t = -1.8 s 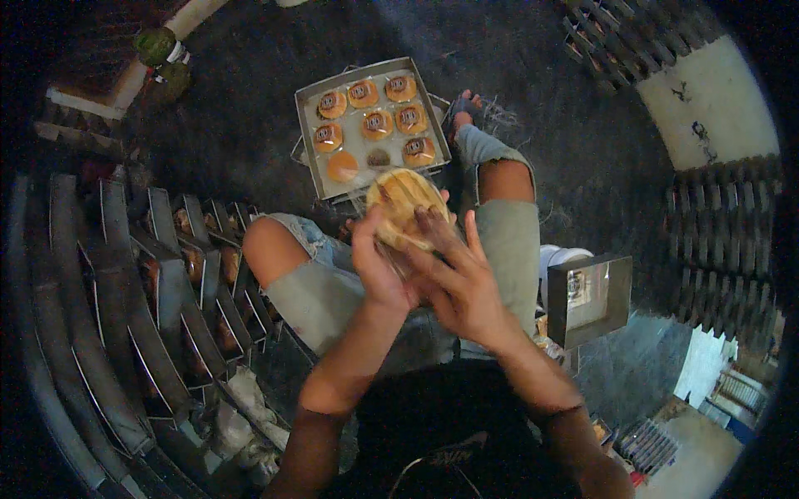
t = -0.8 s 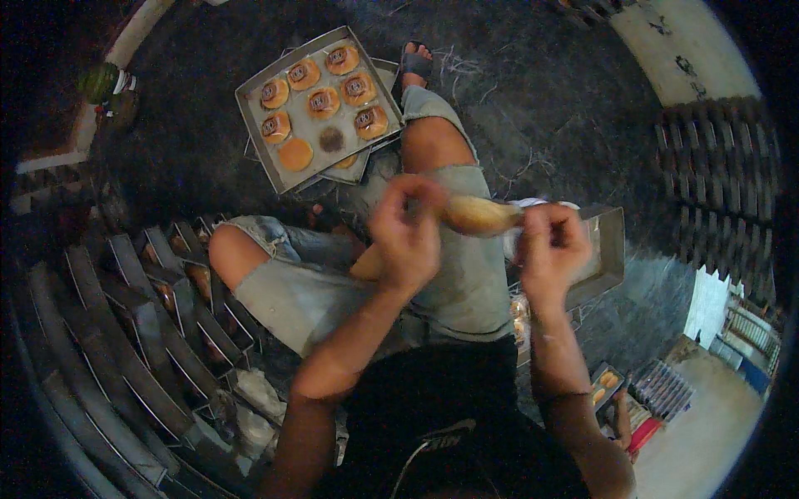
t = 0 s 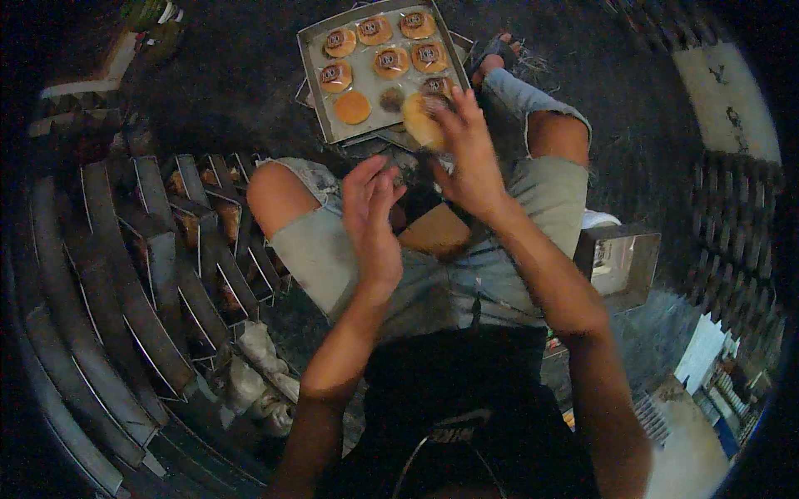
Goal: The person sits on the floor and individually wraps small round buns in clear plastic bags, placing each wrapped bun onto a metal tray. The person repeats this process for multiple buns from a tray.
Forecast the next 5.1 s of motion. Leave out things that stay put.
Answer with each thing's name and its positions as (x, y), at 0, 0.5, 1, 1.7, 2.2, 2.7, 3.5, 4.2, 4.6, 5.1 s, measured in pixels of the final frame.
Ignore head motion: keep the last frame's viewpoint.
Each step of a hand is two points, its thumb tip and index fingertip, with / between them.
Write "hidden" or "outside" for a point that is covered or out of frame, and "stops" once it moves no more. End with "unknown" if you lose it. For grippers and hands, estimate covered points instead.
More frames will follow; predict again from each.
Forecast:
round bun in clear wrapper: (424, 121) (395, 101) stops
round golden bun: (352, 107) (352, 107) (352, 107) (352, 107) (342, 114) (388, 89) (452, 195) (422, 154) (453, 175) (554, 189)
clear printed plastic bag: hidden (606, 257) (632, 259) (288, 125) (214, 153) (310, 133) (417, 143) (425, 156) (450, 179) (547, 193)
left hand: (384, 180)/(376, 161) (430, 223)/(418, 200) (557, 273)/(560, 218) (257, 129)/(271, 138) (212, 150)/(218, 146) (256, 132)/(270, 138) (483, 241)/(457, 96) (432, 174)/(443, 131) (410, 159)/(467, 149) (513, 194)/(508, 168)
right hand: (442, 168)/(440, 125) (617, 250)/(623, 246) (652, 264)/(654, 263) (478, 150)/(467, 135) (344, 125)/(355, 99) (405, 97)/(415, 74) (460, 250)/(460, 199) (440, 227)/(431, 182) (500, 238)/(508, 222) (587, 209)/(585, 198)

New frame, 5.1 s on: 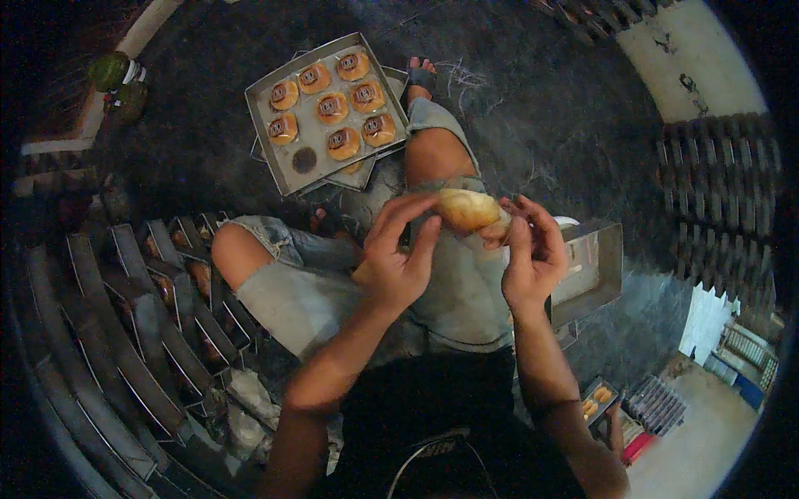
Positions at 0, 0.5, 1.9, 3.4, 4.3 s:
round bun in clear wrapper: (343, 143) (343, 143) (297, 129) hidden hidden
round golden bun: (469, 210) (483, 245) (226, 158) hidden hidden
clear printed plastic bag: (472, 213) (485, 250) (240, 155) hidden hidden
square metal baking tray: (327, 114) (327, 114) (298, 91) hidden hidden
left hand: (438, 221)/(429, 197) (433, 240)/(423, 242) (183, 203)/(170, 205) unknown
right hand: (517, 220)/(514, 210) (523, 269)/(526, 278) (416, 109)/(404, 103) unknown

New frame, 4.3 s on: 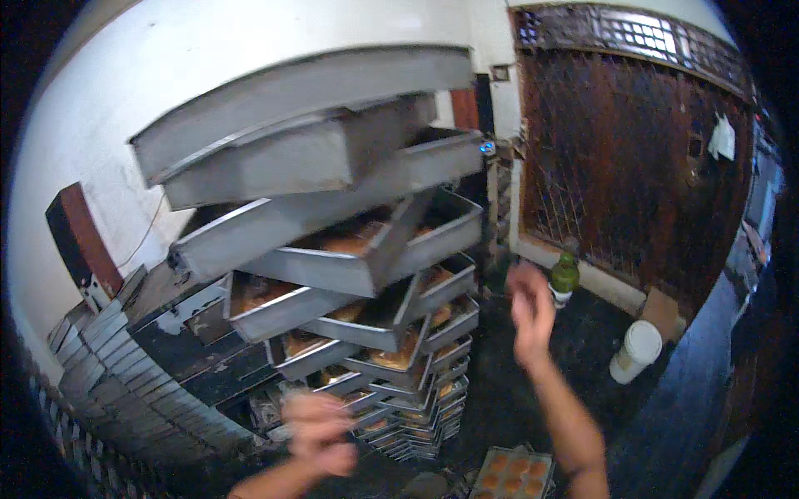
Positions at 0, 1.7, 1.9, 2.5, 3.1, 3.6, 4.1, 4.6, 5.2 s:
round golden bun: hidden (537, 497) (537, 497) (537, 497) (543, 498) outside outside outside outside
clear printed plastic bag: hidden outside outside (496, 442) (492, 444) outside outside outside outside
left hand: (351, 436)/(337, 408) outside outside (495, 443)/(494, 448) (480, 444)/(484, 446) (480, 495)/(482, 492) outside outside outside
right hand: (520, 299)/(524, 274) outside outside outside (540, 497)/outside outside outside outside outside

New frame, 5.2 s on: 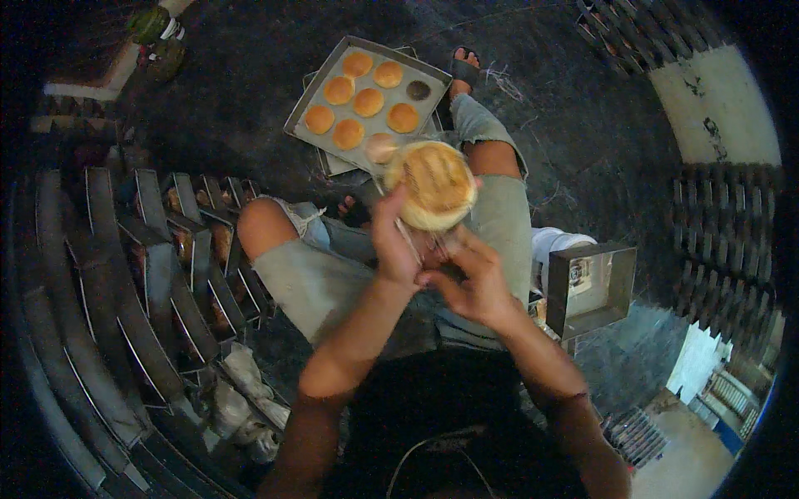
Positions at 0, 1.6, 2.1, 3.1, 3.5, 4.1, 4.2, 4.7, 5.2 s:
round golden bun: (431, 185) (494, 279) (425, 92) stops
clear printed plastic bag: (428, 197) (493, 281) (425, 92) stops
round golden bun: (388, 74) (388, 74) (388, 74) (388, 74) (388, 74) (383, 73) (383, 73) (361, 65) (444, 219)
clear printed plastic bag: hidden hidden hidden (593, 267) (470, 199) (239, 162) (241, 162) (288, 152) (401, 203)
left hand: (387, 181)/(431, 155) (471, 242)/(461, 247) (360, 222)/(351, 207) (559, 270)/(548, 235) (403, 180)/(408, 189) (245, 166)/(251, 165) (247, 164)/(253, 165) (248, 150)/(264, 152) (371, 208)/(361, 179)
right hand: (427, 283)/(429, 275) (524, 291)/(531, 285) (425, 165)/(416, 139) (611, 278)/(618, 278) (504, 222)/(509, 219) (387, 79)/(404, 67) (385, 77)/(406, 67) (377, 68)/(393, 62) (479, 246)/(471, 205)

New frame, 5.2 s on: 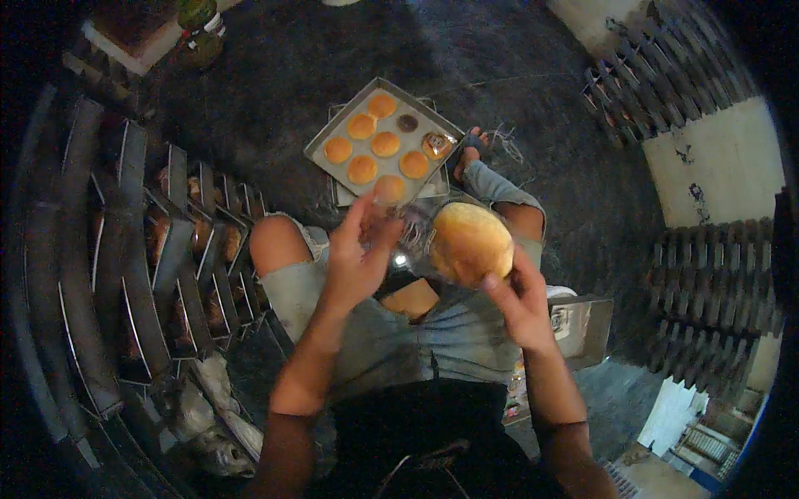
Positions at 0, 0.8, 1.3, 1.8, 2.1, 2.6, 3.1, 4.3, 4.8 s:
round golden bun: (471, 245) (507, 251) (442, 271) (416, 230) (438, 242) (514, 266) (505, 299) (314, 213) (338, 229)
clear printed plastic bag: (424, 235) (481, 212) (429, 228) (413, 242) (435, 249) (512, 266) (503, 302) (314, 215) (338, 230)
left hand: (399, 235)/(391, 210) (392, 244)/(392, 241) (440, 274)/(422, 194) (400, 235)/(440, 212) (413, 233)/(455, 225) (504, 251)/(500, 233) (477, 286)/(471, 286) (187, 277)/(273, 123) (219, 255)/(315, 130)
right hand: (485, 277)/(481, 244) (561, 286)/(527, 245) (459, 316)/(462, 279) (433, 309)/(430, 296) (476, 319)/(480, 295) (553, 274)/(552, 266) (526, 332)/(529, 335) (490, 279)/(502, 261) (492, 274)/(509, 256)

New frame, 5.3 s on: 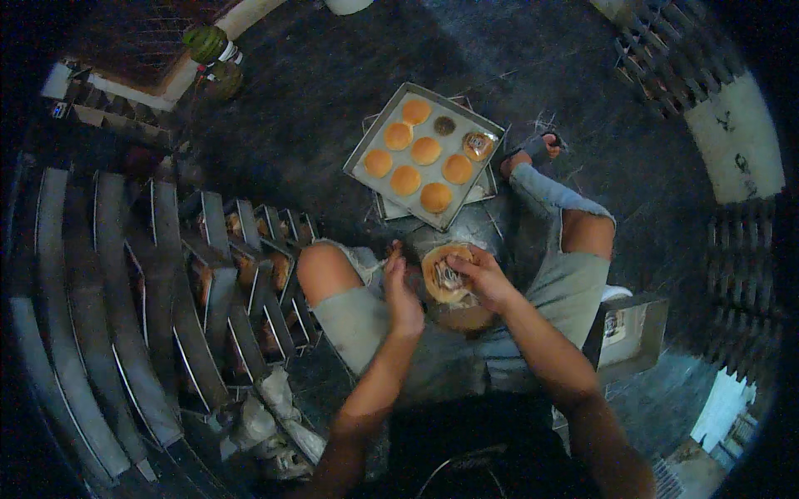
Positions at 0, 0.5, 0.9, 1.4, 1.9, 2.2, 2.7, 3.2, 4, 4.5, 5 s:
round golden bun: (449, 272) (442, 124) stops
clear printed plastic bag: (449, 274) (442, 123) stops
round golden bun: (416, 111) (416, 111) (416, 111) (416, 111) (416, 111) (416, 111) (410, 109) (421, 118) (469, 207) (476, 363) (437, 276)
clear printed plastic bag: hidden hidden (618, 328) (635, 329) (572, 289) (486, 235) (302, 198) (305, 212) (429, 212) (450, 255) (432, 276)
left hand: (402, 265)/(403, 251) (409, 277)/(401, 265) (463, 278)/(459, 263) (571, 338)/(570, 299) (545, 277)/(547, 278) (434, 220)/(437, 231) (311, 202)/(316, 196) (304, 216)/(308, 208) (384, 199)/(387, 207) (442, 361)/(458, 212) (411, 297)/(459, 226)
right hand: (450, 253)/(443, 246) (490, 246)/(491, 234) (625, 326)/(632, 321) (654, 333)/(657, 331) (609, 296)/(619, 284) (519, 238)/(529, 247) (417, 129)/(416, 110) (411, 118)/(421, 106) (501, 199)/(489, 186) (488, 366)/(477, 351) (450, 332)/(437, 307)

